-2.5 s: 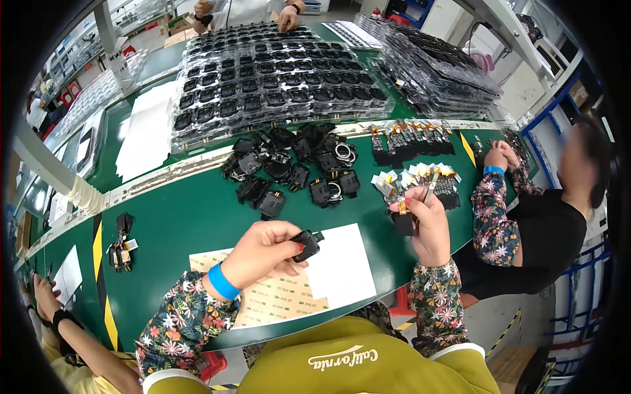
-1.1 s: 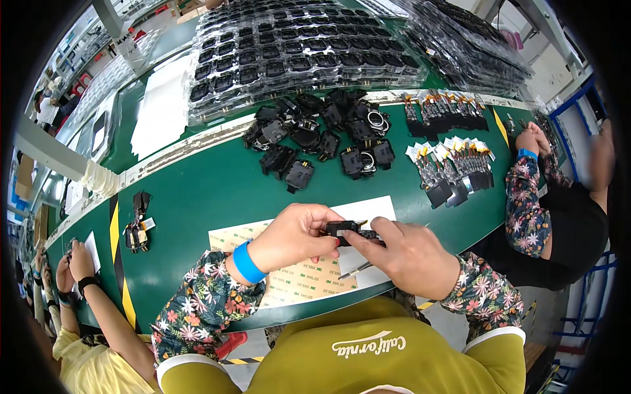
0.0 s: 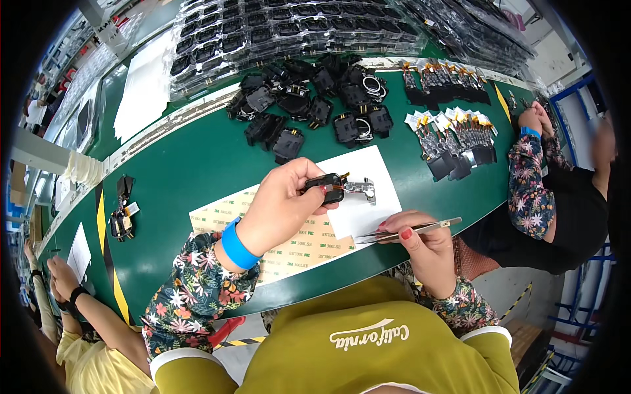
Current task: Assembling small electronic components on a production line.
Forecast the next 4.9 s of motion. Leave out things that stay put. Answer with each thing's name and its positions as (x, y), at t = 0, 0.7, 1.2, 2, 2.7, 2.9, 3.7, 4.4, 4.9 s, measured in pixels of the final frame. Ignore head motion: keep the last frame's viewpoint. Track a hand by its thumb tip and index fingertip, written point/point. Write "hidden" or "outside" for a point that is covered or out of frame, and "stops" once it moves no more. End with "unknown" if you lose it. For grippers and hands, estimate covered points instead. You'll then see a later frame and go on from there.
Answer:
metal tweezers: (409, 230) (414, 218) (404, 180) (404, 203) (401, 264) (354, 195) (337, 209) (380, 185) (412, 140)
black plastic housing: (324, 188) (330, 193) (333, 197) (334, 195) (333, 196) (327, 196) (198, 188) (134, 211) (134, 211)
black plastic housing: (257, 129) (257, 129) (257, 129) (257, 129) (257, 129) (257, 129) (257, 129) (257, 125) (273, 143)
flex cable with battery and black tab: (360, 188) (368, 196) (372, 203) (368, 199) (361, 197) (363, 196) (240, 189) (150, 174) (150, 174)
flex cable with battery and black tab: (433, 154) (433, 154) (433, 154) (433, 154) (433, 154) (433, 154) (433, 154) (433, 154) (425, 133)
small tan adhesive square: (347, 243) (361, 253) (337, 206) (337, 201) (337, 201) (334, 203) (222, 207) (137, 211) (137, 211)
left hand: (323, 190)/(326, 187) (327, 196)/(333, 190) (327, 205)/(341, 192) (329, 200)/(340, 191) (330, 199)/(343, 190) (329, 201)/(342, 191) (201, 193)/(203, 175) (258, 127)/(251, 116) (266, 145)/(272, 126)
right hand: (404, 231)/(390, 231) (425, 205)/(405, 207) (406, 167)/(384, 167) (381, 198)/(374, 186) (361, 234)/(367, 223) (355, 201)/(360, 184) (355, 208)/(346, 190) (390, 184)/(389, 172) (428, 145)/(430, 139)

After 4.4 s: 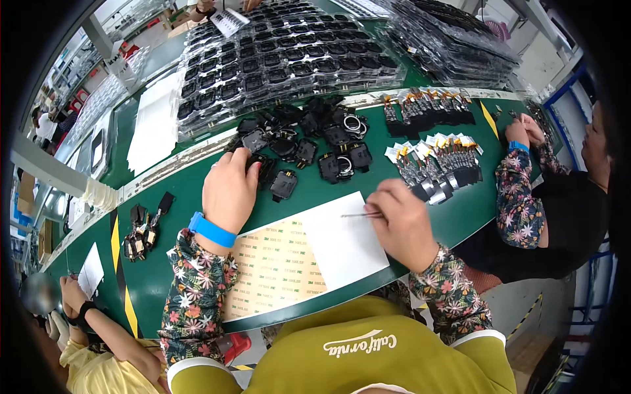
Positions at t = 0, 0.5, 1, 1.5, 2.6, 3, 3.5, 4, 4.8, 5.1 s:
metal tweezers: (363, 215) (396, 170) (383, 228) (338, 266) (339, 273) (338, 273) (334, 275) (388, 239) (379, 271) (377, 264)
black plastic housing: (254, 165) (266, 183) (321, 235) (326, 233) (329, 235) (326, 235) (325, 237) (316, 226) (319, 227) (321, 228)
flex cable with battery and black tab: (409, 177) (406, 163) (363, 230) (349, 236) (352, 239) (352, 238) (348, 242) (342, 229) (351, 234) (354, 236)
small tan adhesive square: hidden hidden hidden hidden hidden hidden hidden hidden (321, 282) (327, 298)
left hand: (256, 166)/(250, 157) (262, 184)/(266, 167) (313, 236)/(324, 225) (315, 239)/(331, 225) (321, 247)/(331, 230) (318, 246)/(329, 229) (318, 243)/(328, 230) (312, 227)/(314, 222) unknown
right hand: (373, 213)/(370, 203) (412, 174)/(413, 168) (373, 226)/(365, 214) (359, 256)/(333, 234) (360, 256)/(334, 237) (360, 255)/(335, 236) (358, 259)/(332, 239) (360, 250)/(348, 227) (364, 274)/(353, 268) (378, 258)/(364, 257)

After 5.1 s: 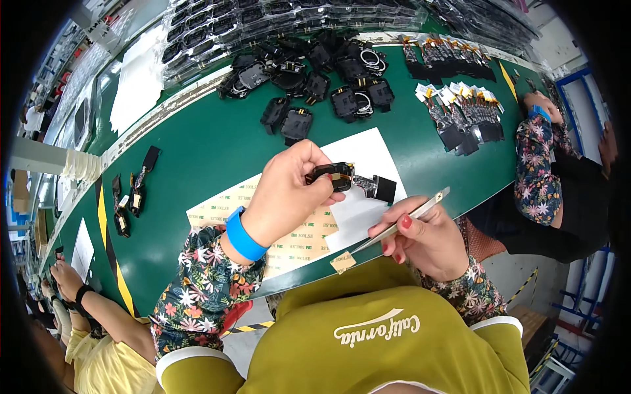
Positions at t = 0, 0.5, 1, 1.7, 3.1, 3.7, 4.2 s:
metal tweezers: (400, 222) (409, 186) (409, 196) (388, 242) (372, 252) (321, 223) (429, 130)
black plastic housing: (331, 176) (336, 179) (337, 178) (339, 176) (300, 156) (195, 185) (139, 205)
flex cable with battery and black tab: (375, 187) (372, 193) (374, 196) (371, 186) (337, 159) (222, 163) (158, 171)
small tan adhesive square: (342, 262) (337, 193) (338, 187) (339, 184) (305, 161) (198, 187) (140, 206)
left hand: (327, 178)/(329, 170) (328, 185)/(331, 176) (327, 183)/(333, 175) (333, 179)/(333, 173) (296, 160)/(302, 142) (162, 160)/(162, 147) (268, 113)/(283, 90)
right hand: (402, 215)/(384, 213) (402, 179)/(385, 169) (389, 194)/(379, 178) (375, 219)/(359, 209) (351, 213)/(352, 196) (325, 216)/(301, 203) (436, 131)/(439, 123)

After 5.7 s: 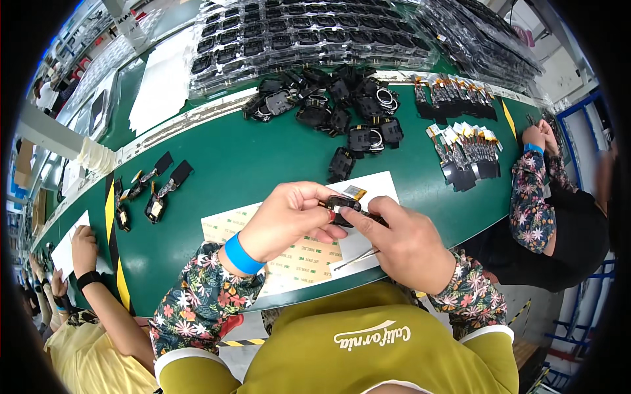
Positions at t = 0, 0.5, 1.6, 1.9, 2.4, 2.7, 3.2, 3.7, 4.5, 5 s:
metal tweezers: (356, 259) (353, 262) (423, 241) (418, 225) (412, 227) (408, 225) (418, 188) (412, 204) (397, 240) (367, 253)
black plastic housing: (342, 209) (343, 209) (337, 201) (343, 196) (348, 194) (347, 197) (345, 195) (345, 191) (343, 192) (340, 192)
flex cable with battery and black tab: (370, 214) (370, 216) (370, 209) (378, 206) (387, 202) (383, 206) (387, 208) (384, 203) (375, 199) (376, 200)
small tan adhesive square: hidden hidden hidden hidden (350, 245) (348, 247) (353, 202) (344, 198) (342, 199) (340, 200)
left hand: (331, 211)/(344, 200) (331, 215)/(346, 204) (332, 198)/(333, 195) (339, 197)/(340, 191) (342, 196)/(345, 188) (341, 198)/(343, 191) (333, 198)/(337, 191) (332, 193)/(339, 187) (333, 198)/(337, 188) (330, 198)/(332, 189)
right hand: (383, 235)/(350, 212) (381, 239)/(352, 211) (411, 248)/(386, 241) (411, 223)/(398, 240) (396, 232)/(389, 224) (396, 227)/(388, 221) (419, 181)/(404, 173) (394, 201)/(389, 186) (375, 231)/(372, 215) (356, 252)/(348, 229)

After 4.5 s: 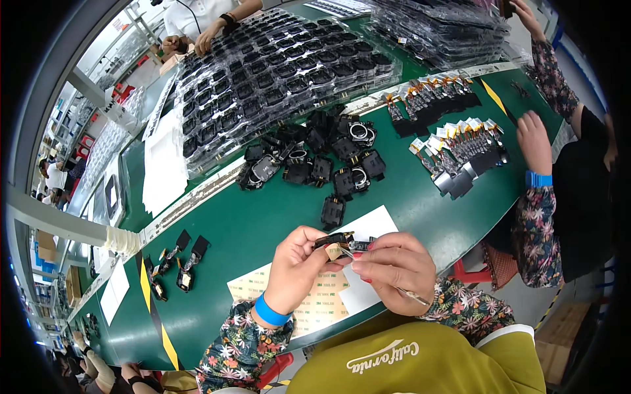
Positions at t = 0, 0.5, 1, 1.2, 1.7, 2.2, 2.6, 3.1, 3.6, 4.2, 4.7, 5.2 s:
metal tweezers: (386, 279) (362, 294) (344, 257) (341, 238) (341, 239) (371, 307) (337, 315) (312, 313) (307, 300) (423, 171) (426, 155) (359, 263)
black plastic housing: (334, 243) (332, 243) (330, 243) (328, 246) (330, 246) (297, 231) (204, 264) hidden hidden (187, 281) stops
black plastic housing: (333, 212) (333, 212) (333, 212) (333, 212) (333, 212) (333, 212) (333, 212) (333, 212) (294, 228) (345, 252) (333, 232) (334, 236)
flex cable with battery and black tab: (362, 245) (364, 245) (357, 246) (355, 247) (357, 244) (326, 232) (235, 247) hidden hidden (207, 263) stops
flex cable with battery and black tab: (434, 171) (434, 171) (434, 171) (434, 171) (434, 171) (434, 171) (434, 171) hidden hidden (429, 159) (413, 159) (347, 228)
small tan adhesive square: (333, 251) (332, 251) (332, 249) hidden hidden hidden (209, 267) hidden hidden (188, 281) stops
left hand: (329, 247)/(331, 238) (327, 247)/(327, 239) (327, 247)/(328, 236) (329, 250)/(330, 239) (330, 253)/(333, 238) (299, 233)/(298, 223) (212, 262)/(212, 250) (273, 219)/(269, 200) (283, 227)/(290, 200) (334, 243)/(339, 232) (326, 235)/(337, 218) (326, 240)/(338, 226)
right hand: (369, 272)/(355, 266) (354, 293)/(340, 279) (353, 249)/(343, 239) (349, 242)/(343, 233) (350, 242)/(344, 233) (347, 278)/(332, 271) (339, 295)/(309, 291) (319, 298)/(319, 292) (314, 288)/(314, 281) (427, 174)/(431, 169) (422, 165)/(419, 159) (379, 248)/(343, 237)

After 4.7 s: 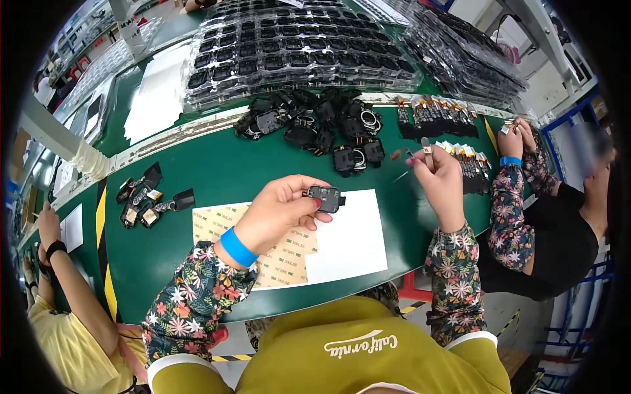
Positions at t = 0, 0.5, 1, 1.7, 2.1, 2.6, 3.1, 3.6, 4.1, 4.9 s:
metal tweezers: (422, 158) (343, 237) (338, 244) (335, 247) (337, 249) (340, 249) (341, 248) (340, 247) (351, 240) (372, 245)
black plastic housing: (324, 199) (325, 203) (325, 209) (327, 211) (327, 212) (328, 212) (328, 212) (328, 212) (319, 209) (323, 199)
flex cable with battery and black tab: (407, 160) (335, 198) (350, 208) (352, 214) (352, 214) (353, 215) (355, 214) (354, 214) (346, 201) (357, 207)
left hand: (314, 202)/(328, 189) (313, 207)/(327, 197) (315, 209)/(330, 201) (316, 213)/(330, 205) stops
right hand: (416, 166)/(414, 160) (364, 228)/(335, 206) (362, 233)/(337, 210) (361, 237)/(336, 213) (362, 237)/(338, 213) (363, 236)/(340, 213) (365, 235)/(340, 213) (362, 235)/(337, 212) (352, 234)/(337, 212) (359, 248)/(352, 239)

